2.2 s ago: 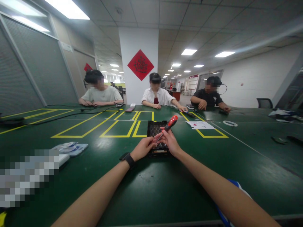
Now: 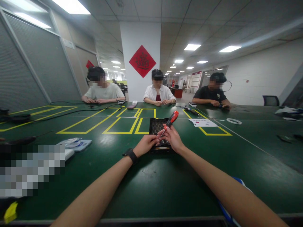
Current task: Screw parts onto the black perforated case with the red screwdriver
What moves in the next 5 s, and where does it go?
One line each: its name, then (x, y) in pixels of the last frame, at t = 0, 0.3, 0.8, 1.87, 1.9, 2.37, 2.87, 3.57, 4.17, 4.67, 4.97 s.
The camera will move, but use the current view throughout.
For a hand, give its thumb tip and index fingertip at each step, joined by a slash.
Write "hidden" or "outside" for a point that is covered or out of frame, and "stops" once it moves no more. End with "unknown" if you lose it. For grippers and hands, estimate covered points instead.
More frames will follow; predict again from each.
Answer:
red and black screwdriver: (169, 124) (168, 124) (174, 126) (175, 127) (176, 127) (176, 127) (172, 127) (176, 126) (179, 125) (185, 126) (187, 127)
left hand: (159, 140)/(159, 144) (160, 142)/(158, 142) (152, 133)/(154, 131) (155, 137)/(155, 136) (155, 137)/(155, 136) (155, 137)/(155, 137) (155, 138)/(156, 138) (161, 139)/(163, 136) (161, 138)/(166, 144) stops
right hand: (168, 127)/(164, 125) (167, 127)/(164, 126) (171, 127)/(170, 126) (174, 126)/(172, 126) (174, 126)/(172, 126) (174, 126)/(172, 127) (167, 129)/(165, 129) unknown

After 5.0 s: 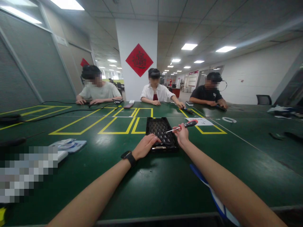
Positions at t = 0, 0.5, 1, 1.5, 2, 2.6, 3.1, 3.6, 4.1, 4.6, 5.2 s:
red and black screwdriver: (184, 126) (180, 125) (173, 121) (170, 122) stops
left hand: (156, 137)/(161, 142) (154, 135)/(159, 140) (166, 139)/(165, 140) (164, 138)/(163, 139) stops
right hand: (183, 122)/(180, 125) (179, 122)/(177, 125) (171, 123)/(169, 122) (169, 125)/(166, 123) stops

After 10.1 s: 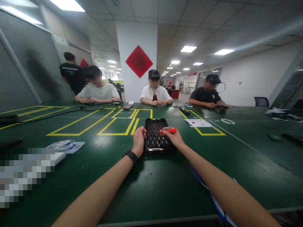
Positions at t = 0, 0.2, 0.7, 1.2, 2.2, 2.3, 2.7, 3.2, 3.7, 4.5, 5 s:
red and black screwdriver: (166, 131) (169, 130) (175, 128) (175, 128) (177, 128) (177, 128) (173, 125) (173, 124) (177, 126) stops
left hand: (143, 127)/(146, 133) (147, 128)/(148, 132) (155, 136)/(153, 134) (154, 137)/(153, 134) (154, 138)/(155, 136) (153, 138)/(156, 136) (152, 139)/(156, 137) (154, 139)/(158, 136) (160, 136)/(161, 143) (163, 138)/(163, 147) (163, 138)/(162, 147)
right hand: (164, 131)/(163, 130) (168, 128)/(167, 130) (178, 125)/(175, 128) (177, 125)/(174, 128) (178, 125)/(175, 128) (178, 125)/(175, 128) (173, 123)/(170, 125) (169, 125)/(167, 124) (176, 125)/(172, 127) stops

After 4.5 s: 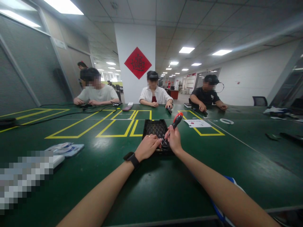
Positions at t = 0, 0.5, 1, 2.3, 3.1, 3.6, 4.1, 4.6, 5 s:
left hand: (162, 139)/(162, 148) (162, 139)/(161, 148) (166, 143)/(164, 143) (164, 143)/(164, 143) (164, 142)/(165, 143) (164, 141)/(165, 142) (161, 136)/(161, 145) (162, 136)/(161, 147) (160, 137)/(161, 141)

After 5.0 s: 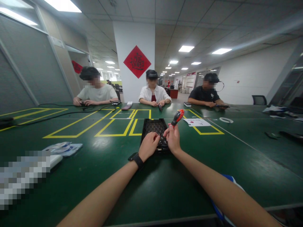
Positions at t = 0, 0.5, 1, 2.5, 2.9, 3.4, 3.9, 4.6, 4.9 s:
red and black screwdriver: (173, 124) (178, 125) (176, 125) (170, 125) (171, 124) (170, 124) (168, 123) (166, 124) (164, 125)
left hand: (159, 136)/(160, 140) (161, 142)/(161, 140) (159, 142)/(162, 139) (160, 135)/(160, 147) (163, 138)/(161, 143) (163, 141)/(164, 141) (164, 142)/(163, 142) (162, 142)/(161, 142) (163, 142)/(162, 144)
right hand: (172, 126)/(169, 125) (178, 125)/(174, 125) (176, 125)/(172, 124) (169, 126)/(166, 126) (171, 126)/(167, 126) (169, 126)/(166, 125) (167, 127)/(164, 124) (164, 128)/(164, 125) (167, 127)/(162, 124)

